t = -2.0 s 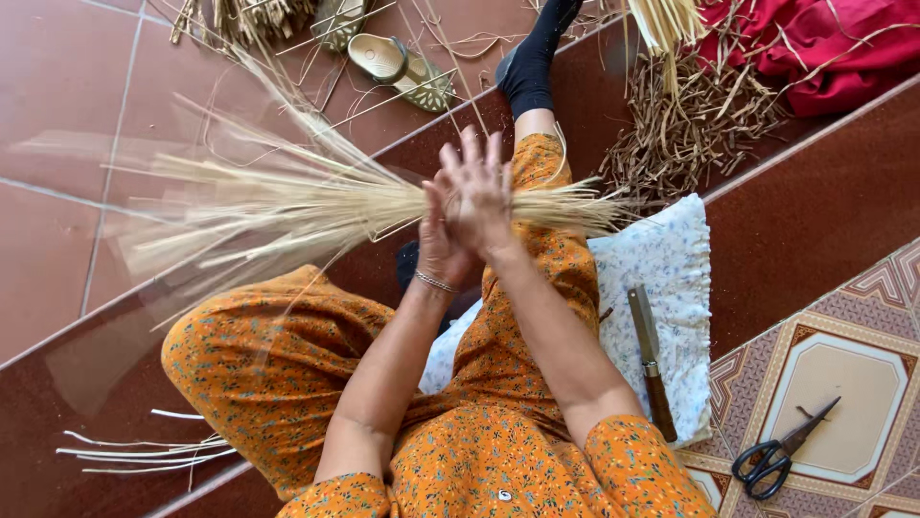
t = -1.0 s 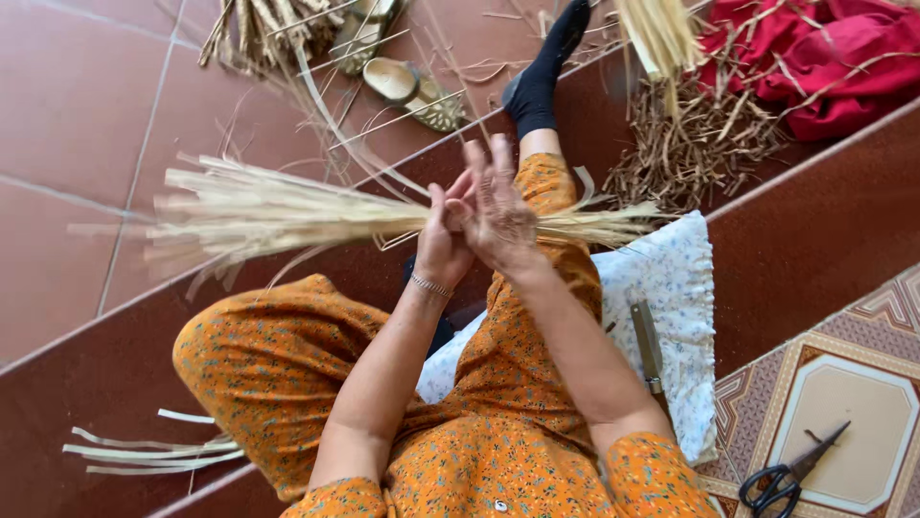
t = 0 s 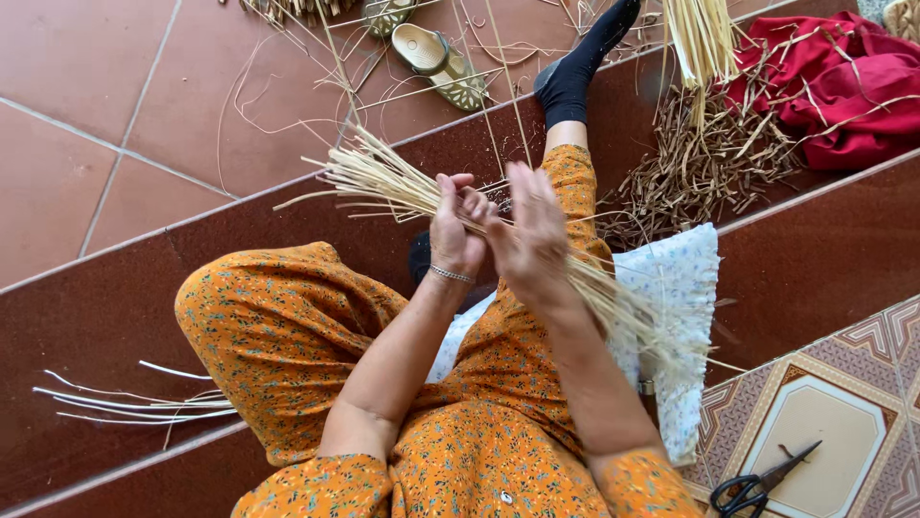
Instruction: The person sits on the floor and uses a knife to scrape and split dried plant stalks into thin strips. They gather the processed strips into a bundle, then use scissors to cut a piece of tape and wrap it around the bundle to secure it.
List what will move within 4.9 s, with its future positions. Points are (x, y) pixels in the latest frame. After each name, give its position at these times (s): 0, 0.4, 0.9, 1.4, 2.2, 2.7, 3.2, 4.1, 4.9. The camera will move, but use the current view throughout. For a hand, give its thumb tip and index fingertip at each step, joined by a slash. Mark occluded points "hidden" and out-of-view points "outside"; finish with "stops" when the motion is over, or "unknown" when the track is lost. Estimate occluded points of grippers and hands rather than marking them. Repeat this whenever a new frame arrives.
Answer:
bundle of pale thin strips: (496, 233) (498, 256) (507, 260) (509, 265) (517, 253) (520, 229) (456, 210) (369, 164) (399, 166)
left hand: (436, 177)/(467, 181) (417, 184)/(457, 156) (417, 188)/(468, 164) (414, 190)/(459, 169) (416, 185)/(467, 168) (437, 179)/(469, 177) (353, 144)/(388, 140) (492, 187)/(521, 178) (460, 168)/(500, 152)
right hand: (494, 224)/(523, 174) (435, 232)/(453, 181) (435, 230)/(445, 182) (427, 236)/(437, 188) (439, 211)/(445, 168) (478, 182)/(501, 131) (553, 239)/(559, 240) (508, 177)/(524, 136) (464, 206)/(477, 160)

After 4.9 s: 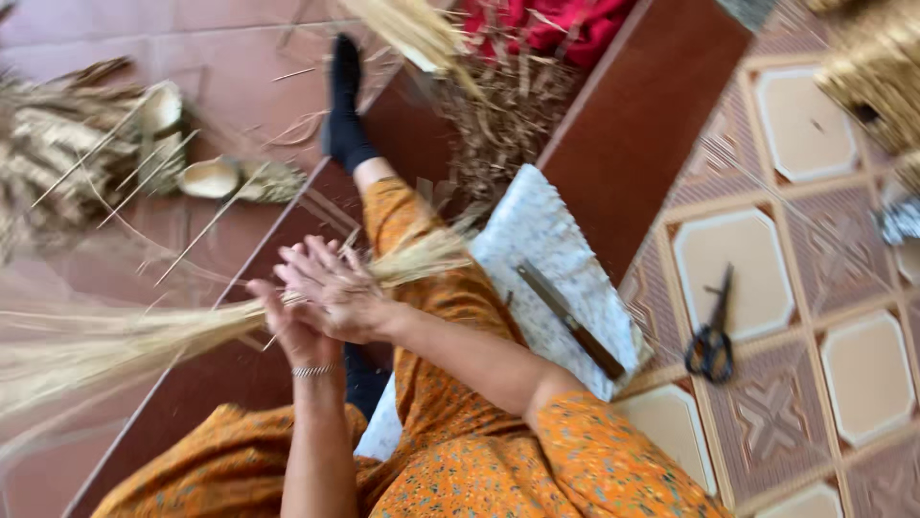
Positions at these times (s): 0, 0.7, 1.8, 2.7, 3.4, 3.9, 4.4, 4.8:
bundle of pale thin strips: (201, 328) (242, 308) (205, 316) (184, 363) (160, 270) (19, 326) outside outside
left hand: (250, 294)/(295, 247) (263, 284)/(300, 265) (305, 266)/(333, 245) (285, 271)/(337, 230) (259, 246)/(292, 204) (46, 305)/(69, 276) outside outside
right hand: (290, 313)/(279, 268) (283, 281)/(283, 233) (359, 306)/(359, 278) (311, 261)/(302, 218) (308, 279)/(304, 259) (299, 316)/(318, 325) (182, 461)/(99, 408) (107, 444)/(107, 438)

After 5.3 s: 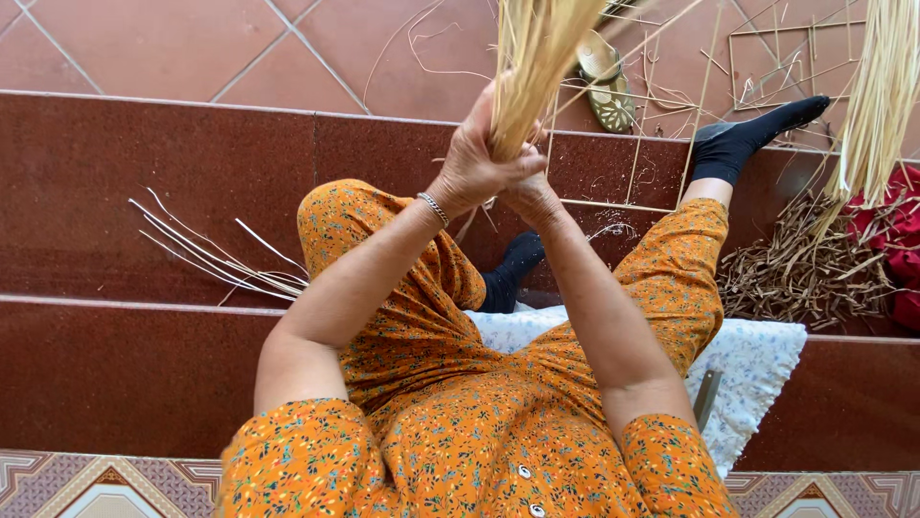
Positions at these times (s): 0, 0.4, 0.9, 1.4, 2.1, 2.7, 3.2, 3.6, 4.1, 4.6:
bundle of pale thin strips: (535, 65) (515, 61) (495, 67) (500, 48) (377, 108) (422, 135) (575, 65) (632, 128) (647, 221) outside
left hand: (543, 158)/(519, 76) (526, 135)/(519, 99) (512, 136)/(509, 126) (524, 103)/(527, 100) (355, 56)/(358, 48) (326, 31)/(322, 15) (447, 108)/(484, 87) (531, 145)/(589, 120) (579, 27)/(581, 53) (864, 379)/(861, 358)
right hand: (473, 164)/(474, 147) (472, 162)/(472, 141) (465, 174)/(468, 152) (482, 181)/(486, 163) (563, 210)/(564, 215) (625, 242)/(619, 245) (640, 247)/(625, 243) (619, 261)/(613, 267) (667, 353)/(670, 358) (687, 492)/(674, 489)

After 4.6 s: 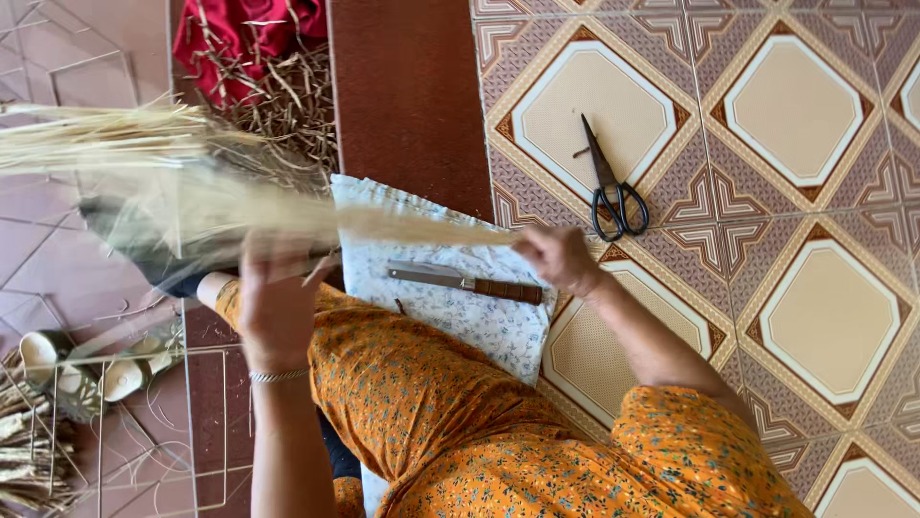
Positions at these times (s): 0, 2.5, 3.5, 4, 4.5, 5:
bundle of pale thin strips: (295, 216) (523, 137) stops
roll of yellow tape: hidden hidden outside outside (406, 99) (311, 307)
left hand: (258, 269)/(262, 228) outside outside outside (427, 81)/(424, 67) (313, 283)/(296, 248)
right hand: (512, 249)/(520, 249) (562, 98)/(567, 119) (616, 106)/(613, 122) (634, 101)/(629, 119) (680, 81)/(682, 86) (497, 172)/(494, 166)

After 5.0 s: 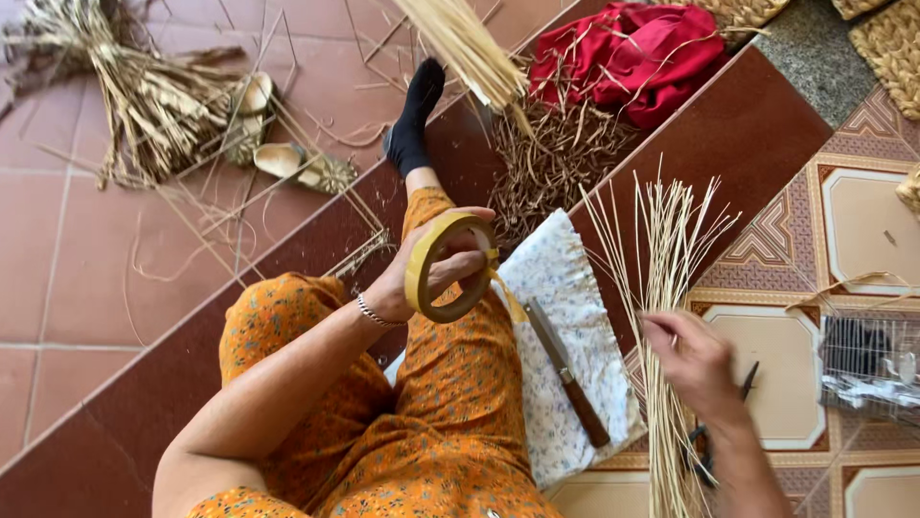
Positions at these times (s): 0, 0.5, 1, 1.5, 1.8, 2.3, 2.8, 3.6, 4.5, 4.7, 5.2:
roll of yellow tape: (451, 268) (446, 294) (490, 263) (452, 282) (425, 297) (425, 300) (486, 266) (432, 297) (409, 307) (409, 312) (426, 305)
left hand: (480, 256)/(493, 221) (435, 286)/(452, 250) (431, 321)/(440, 315) (403, 307)/(403, 297) (395, 295)/(385, 252) (395, 300)/(393, 284) (391, 281)/(400, 302) (408, 288)/(402, 261) (386, 282)/(385, 256) (389, 278)/(390, 259) (371, 260)/(390, 264)
right hand: (647, 331)/(646, 324) (436, 265)/(437, 258) (463, 225)/(449, 231) (441, 242)/(437, 234) (413, 258)/(413, 247) (415, 261)/(416, 249) (464, 229)/(453, 231) (422, 265)/(425, 245) (425, 312)/(412, 304) (426, 300)/(410, 298) (440, 268)/(427, 262)

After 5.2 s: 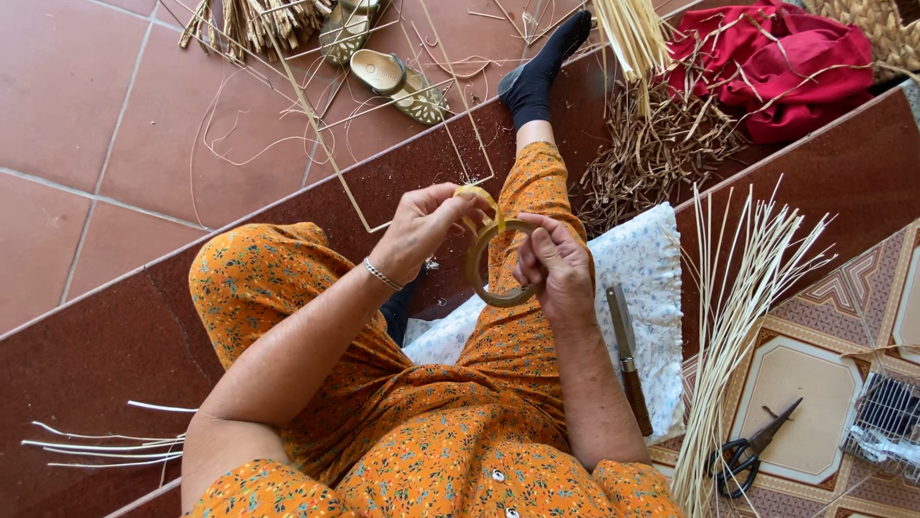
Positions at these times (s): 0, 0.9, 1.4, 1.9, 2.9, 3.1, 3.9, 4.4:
black-handled scissors: (753, 446) (753, 446) (753, 446) (753, 446) (796, 355) (675, 350) (546, 322) (532, 317)
roll of yellow tape: (507, 262) (477, 268) (451, 263) (437, 275) (444, 264) (441, 269) (428, 272) (432, 286)
left hand: (467, 198)/(483, 209) (471, 258)/(471, 244) (456, 268)/(458, 256) (434, 264)/(439, 253) (446, 252)/(448, 246) (442, 256)/(444, 250) (431, 266)/(434, 259) (435, 278)/(438, 271)
right hand: (536, 229)/(520, 219) (511, 251)/(495, 241) (478, 250)/(460, 249) (655, 331)/(654, 330) (724, 397)/(703, 368) (635, 393)/(571, 353) (542, 362)/(475, 344) (524, 351)/(463, 336)

